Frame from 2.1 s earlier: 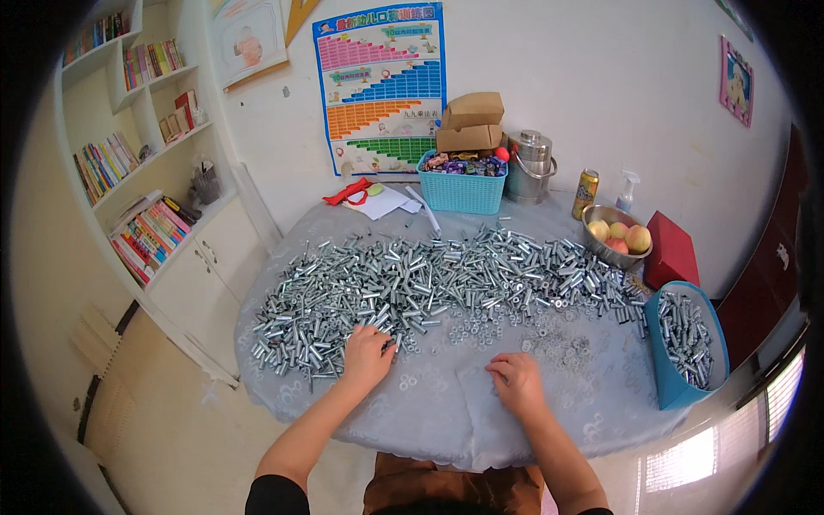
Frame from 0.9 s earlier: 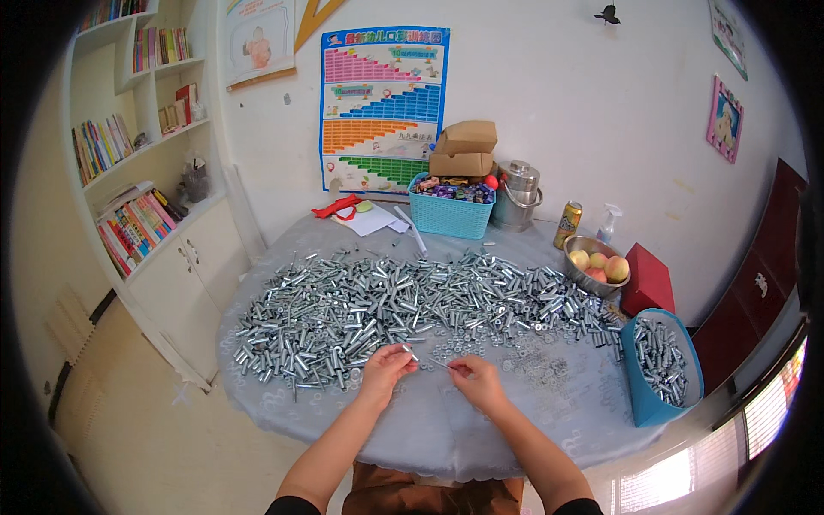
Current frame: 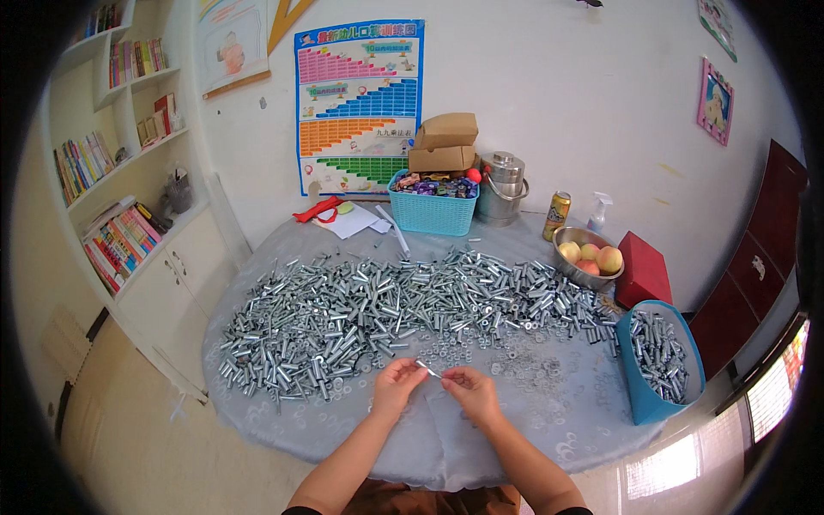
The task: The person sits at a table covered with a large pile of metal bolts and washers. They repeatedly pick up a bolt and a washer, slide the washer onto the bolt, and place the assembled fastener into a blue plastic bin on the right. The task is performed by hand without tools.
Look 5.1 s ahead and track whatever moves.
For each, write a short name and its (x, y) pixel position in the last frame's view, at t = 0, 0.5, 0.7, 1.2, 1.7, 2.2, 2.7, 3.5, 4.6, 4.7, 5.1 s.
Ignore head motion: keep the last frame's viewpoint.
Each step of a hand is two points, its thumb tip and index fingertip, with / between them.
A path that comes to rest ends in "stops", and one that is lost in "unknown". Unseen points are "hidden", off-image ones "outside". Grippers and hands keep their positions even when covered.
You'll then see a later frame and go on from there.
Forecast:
metal anchor sleeve: (424, 367) (442, 381) (443, 377) (430, 369) (444, 380) (439, 376) (429, 370) (436, 374) (433, 372) (436, 374) (442, 379)
flat metal washer: hidden hidden hidden (471, 384) (464, 376) (448, 372) hidden hidden hidden hidden hidden
left hand: (423, 371)/(420, 362) (444, 388)/(444, 376) (437, 384)/(438, 374) (423, 375)/(424, 368) (434, 384)/(436, 381) (428, 380)/(433, 380) (422, 374)/(424, 374) (426, 379)/(428, 379) (423, 376)/(427, 376) (425, 377)/(429, 378) (431, 383)/(433, 382)
right hand: (444, 382)/(445, 371) (457, 370)/(445, 366) (469, 363)/(457, 361) (470, 388)/(476, 378) (469, 372)/(470, 369) (454, 372)/(454, 366) (450, 379)/(452, 375) (455, 369)/(456, 364) (454, 372)/(458, 363) (457, 369)/(457, 360) (458, 373)/(457, 372)

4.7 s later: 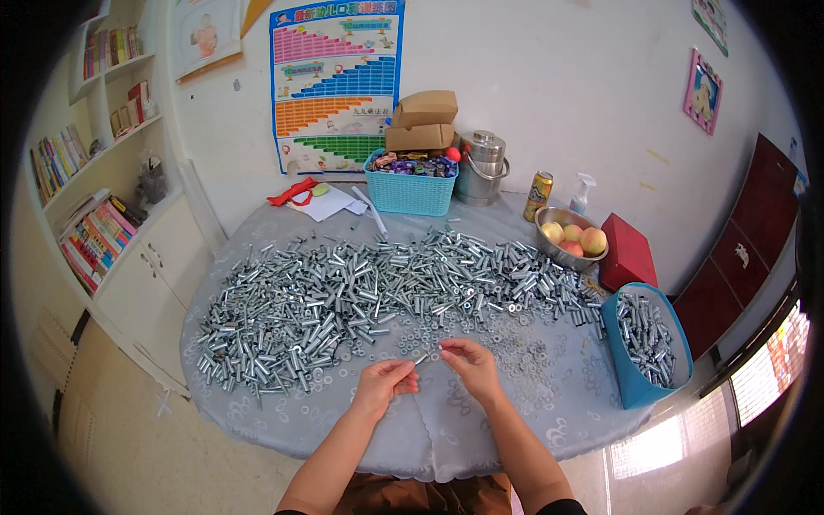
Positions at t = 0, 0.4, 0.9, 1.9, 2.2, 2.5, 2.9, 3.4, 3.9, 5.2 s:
metal anchor sleeve: (420, 360) (426, 366) (419, 361) (452, 345) (609, 312) (633, 337) hidden hidden hidden hidden
steel bolt: (422, 358) (429, 365) (423, 358) (455, 345) (611, 313) (635, 337) hidden hidden hidden hidden
metal anchor sleeve: hidden hidden hidden hidden hidden hidden hidden (476, 315) (454, 337) (429, 358)
steel bolt: hidden hidden hidden hidden hidden hidden hidden hidden (329, 340) (417, 361)
left hand: (408, 364)/(412, 365) (415, 370)/(417, 369) (409, 365)/(412, 364) (411, 365)/(409, 349) (401, 360)/(400, 346) (400, 359)/(400, 347) (388, 351)/(392, 343) (323, 354)/(320, 348) (328, 345)/(325, 343) (406, 360)/(408, 357)
right hand: (441, 355)/(441, 345) (442, 359)/(441, 358) (449, 350)/(438, 355) (458, 350)/(459, 340) (603, 319)/(610, 313) (632, 336)/(634, 331) (486, 316)/(480, 306) (479, 316)/(476, 312) (457, 343)/(456, 338) (438, 363)/(442, 351)

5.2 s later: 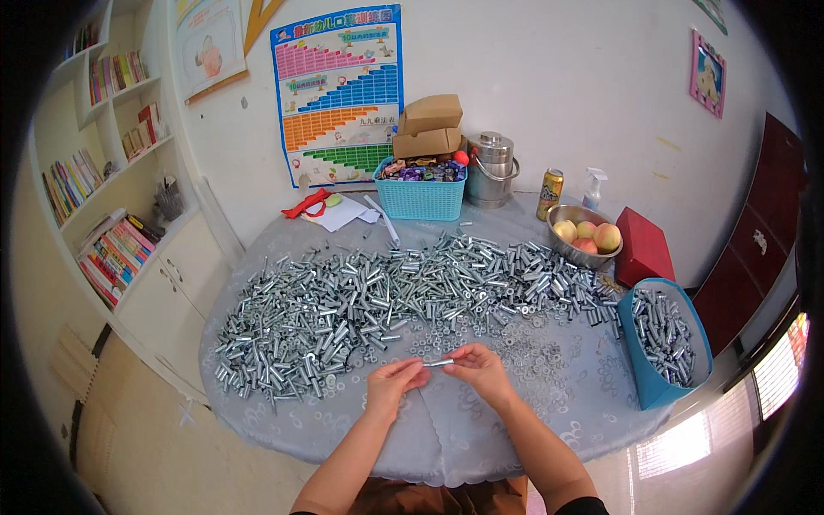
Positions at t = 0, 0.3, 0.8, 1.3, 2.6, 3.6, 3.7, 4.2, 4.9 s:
metal anchor sleeve: (440, 363) (439, 366) (417, 358) (427, 365) (426, 361) (429, 365) stops
right hand: (449, 367)/(453, 355) (444, 368)/(445, 356) (439, 372)/(438, 362) (453, 354)/(449, 354) (460, 362)/(461, 356) (449, 356)/(447, 351) (456, 352)/(455, 346) (459, 360)/(462, 352) (447, 365)/(445, 354)

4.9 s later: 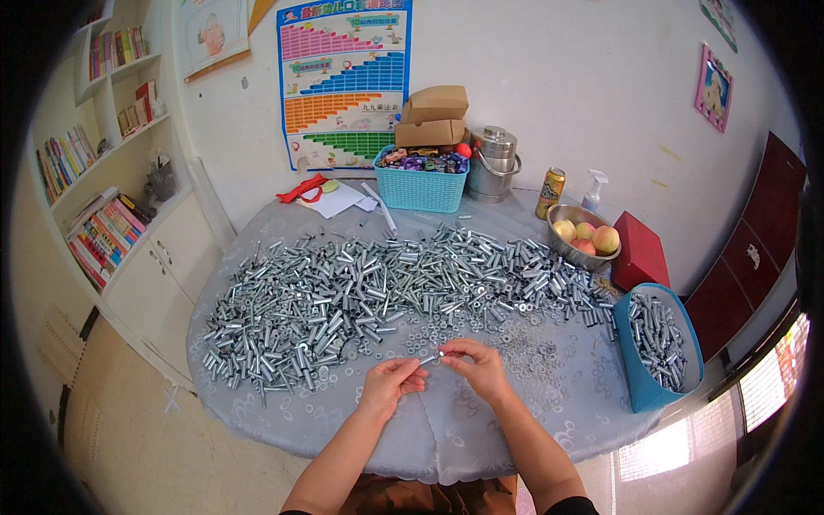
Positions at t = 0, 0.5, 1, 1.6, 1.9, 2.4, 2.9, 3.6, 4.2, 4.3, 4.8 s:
metal anchor sleeve: (427, 360) (436, 368) (427, 361) (435, 368) (425, 360) (429, 361) (510, 325) hidden hidden hidden hidden
steel bolt: (433, 358) (440, 367) (431, 360) (439, 366) (429, 358) (433, 360) (514, 326) hidden hidden hidden hidden
metal anchor sleeve: hidden hidden hidden hidden hidden hidden hidden hidden (351, 357) (338, 356) (388, 346)
steel bolt: hidden hidden hidden hidden hidden hidden hidden hidden (323, 362) (322, 361) (346, 353)
left hand: (412, 362)/(417, 363) (423, 367)/(426, 366) (415, 362)/(418, 362) (423, 366)/(426, 366) (413, 361)/(417, 361) (417, 363)/(420, 361) (408, 357)/(411, 348) (409, 359)/(410, 351) (319, 367)/(317, 363) (321, 366)/(318, 363) (344, 350)/(344, 346)
right hand: (444, 360)/(443, 348) (452, 352)/(449, 363) (454, 350)/(442, 355) (453, 354)/(447, 368) (457, 349)/(446, 363) (456, 351)/(444, 357) (517, 331)/(518, 324) (592, 330)/(593, 325) (361, 365)/(353, 351) (347, 361)/(341, 347) (396, 355)/(397, 343)

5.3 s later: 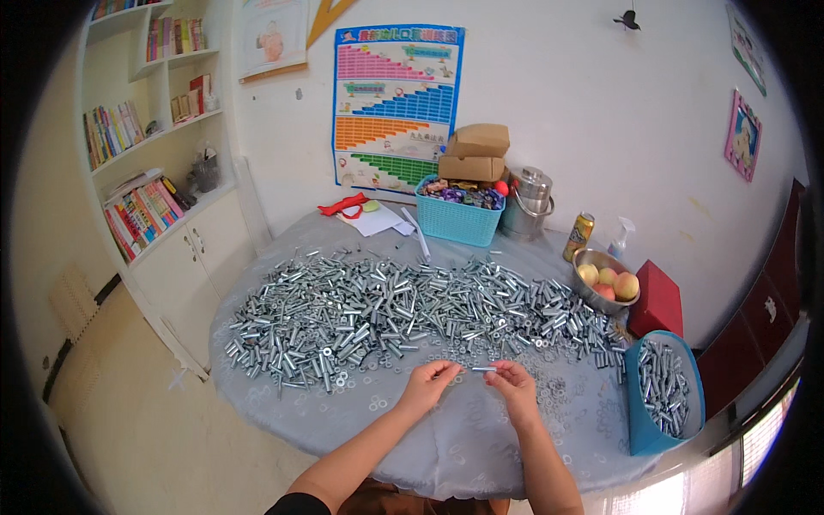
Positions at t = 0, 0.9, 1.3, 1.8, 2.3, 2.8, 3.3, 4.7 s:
metal anchor sleeve: (483, 370) (465, 395) (470, 381) (459, 372) (460, 378) (467, 383) (464, 381) (471, 385)
steel bolt: (458, 370) (459, 394) (476, 380) (464, 370) (465, 377) (471, 382) (469, 381) (475, 385)
flat metal washer: hidden hidden hidden hidden hidden (574, 397) (566, 413) (483, 384)
left hand: (456, 369)/(462, 372) (456, 375)/(464, 374) (459, 384)/(465, 378) (450, 376)/(454, 371) (450, 381)/(455, 377) (457, 386)/(461, 381) (454, 385)/(459, 380) (461, 389)/(466, 384)
right hand: (490, 375)/(493, 364) (460, 399)/(460, 389) (493, 376)/(490, 371) (500, 388)/(505, 380) (500, 384)/(502, 379) (574, 398)/(576, 394) (565, 419)/(568, 410) (488, 391)/(488, 386)

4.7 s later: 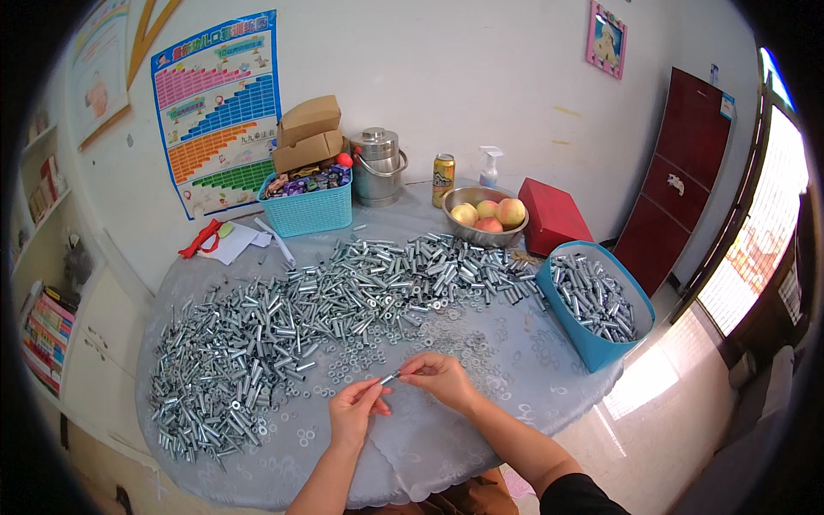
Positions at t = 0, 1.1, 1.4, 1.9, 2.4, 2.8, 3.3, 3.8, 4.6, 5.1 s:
metal anchor sleeve: (386, 380) (377, 379) (351, 372) (360, 371) (377, 375) (385, 381) (373, 377) (381, 378) (602, 293) hidden
steel bolt: (390, 377) (381, 377) (353, 369) (363, 368) (381, 373) (388, 379) (376, 375) (384, 377) (602, 293) hidden
small hex nut: hidden hidden hidden (380, 358) (389, 368) (398, 375) (385, 371) hidden hidden hidden
left hand: (378, 388)/(380, 380) (368, 385)/(376, 378) (345, 379)/(351, 370) (350, 378)/(355, 371) (363, 383)/(370, 383) (372, 387)/(377, 384) (360, 383)/(367, 382) (373, 386)/(373, 374) (355, 378)/(356, 368) (339, 373)/(342, 366)
right hand: (406, 378)/(404, 373) (420, 355)/(415, 347) (443, 336)/(439, 328) (381, 360)/(387, 349) (396, 373)/(388, 360) (396, 366)/(401, 381) (400, 359)/(393, 375) (394, 371)/(385, 369) (600, 295)/(603, 284) (414, 323)/(415, 315)

